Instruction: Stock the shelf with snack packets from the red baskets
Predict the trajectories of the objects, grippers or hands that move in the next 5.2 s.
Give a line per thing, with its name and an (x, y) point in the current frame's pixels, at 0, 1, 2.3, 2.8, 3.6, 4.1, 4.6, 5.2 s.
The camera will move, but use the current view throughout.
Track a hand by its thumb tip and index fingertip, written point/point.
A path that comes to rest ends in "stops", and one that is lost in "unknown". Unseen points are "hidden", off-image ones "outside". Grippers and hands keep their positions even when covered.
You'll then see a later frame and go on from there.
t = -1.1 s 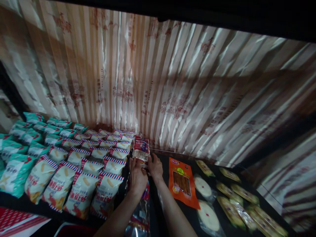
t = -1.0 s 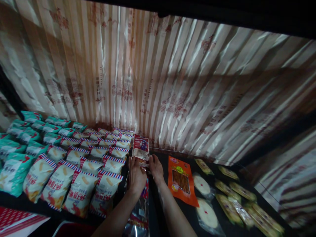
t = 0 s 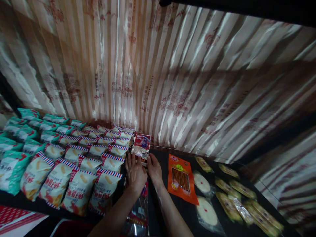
red and silver snack packet: hidden hidden outside outside outside outside outside (140, 170)
left hand: (140, 167)/(140, 157) (139, 166)/(138, 155) outside unknown
right hand: (149, 157)/(148, 154) (139, 147)/(142, 142) outside unknown

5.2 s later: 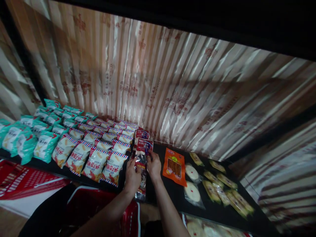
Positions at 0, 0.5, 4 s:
red and silver snack packet: (142, 155) (141, 152) (141, 148)
left hand: (136, 167)/(137, 158) (135, 168)/(135, 158) outside/(153, 229)
right hand: (150, 156)/(149, 151) (147, 155)/(146, 150) (135, 199)/(135, 186)

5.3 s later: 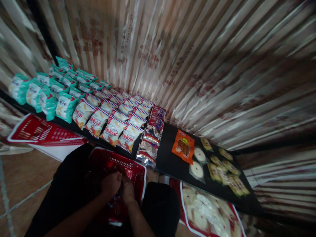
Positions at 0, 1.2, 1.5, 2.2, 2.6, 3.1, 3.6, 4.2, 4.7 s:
red and silver snack packet: (118, 194) (150, 179) (165, 159) (155, 139) (155, 137) stops
red and silver snack packet: hidden hidden hidden hidden hidden hidden hidden (115, 182) (115, 196)
left hand: (119, 174)/(119, 178) (144, 179)/(142, 178) (151, 168)/(152, 153) (148, 146)/(150, 139) (147, 146)/(149, 140) (149, 147)/(149, 140) (133, 183)/(139, 179) (111, 180)/(116, 177) (118, 176)/(122, 177)
right hand: (123, 183)/(118, 178) (155, 178)/(157, 167) (169, 159)/(171, 152) (162, 139)/(164, 133) (159, 139)/(162, 133) (157, 138)/(158, 134) (140, 174)/(137, 165) (118, 189)/(114, 184) (119, 183)/(119, 173)

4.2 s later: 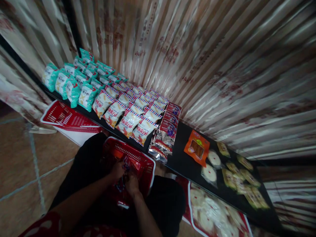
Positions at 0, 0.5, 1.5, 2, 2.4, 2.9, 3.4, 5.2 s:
red and silver snack packet: (125, 171) (125, 183) (147, 179) (165, 178) (173, 145) (165, 143) (164, 143) (169, 143)
left hand: (122, 169)/(126, 167) (128, 166)/(132, 167) (136, 184)/(138, 176) (152, 181)/(155, 173) (160, 156)/(165, 147) (156, 151)/(162, 144) (155, 152)/(160, 144) (129, 173)/(133, 170)
right hand: (128, 177)/(124, 172) (129, 172)/(129, 164) (154, 179)/(150, 175) (172, 181)/(173, 171) (180, 148)/(187, 141) (172, 142)/(174, 136) (166, 136)/(170, 130) unknown

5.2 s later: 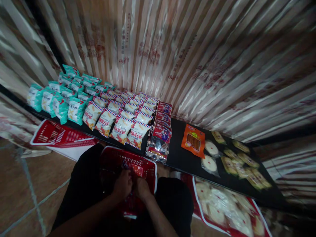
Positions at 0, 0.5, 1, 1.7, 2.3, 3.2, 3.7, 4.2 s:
red and silver snack packet: (132, 188) (131, 193) (135, 183) (160, 179) (181, 155) (170, 114) (168, 110) (166, 109)
left hand: (130, 181)/(134, 176) (130, 181)/(132, 184) unknown

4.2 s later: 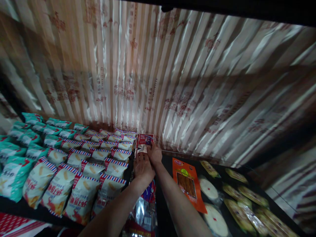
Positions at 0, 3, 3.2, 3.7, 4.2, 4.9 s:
red and silver snack packet: hidden outside outside outside (150, 203) (144, 157)
left hand: (149, 165)/(147, 156) outside outside outside (141, 231)/(138, 199) (141, 170)/(143, 160)

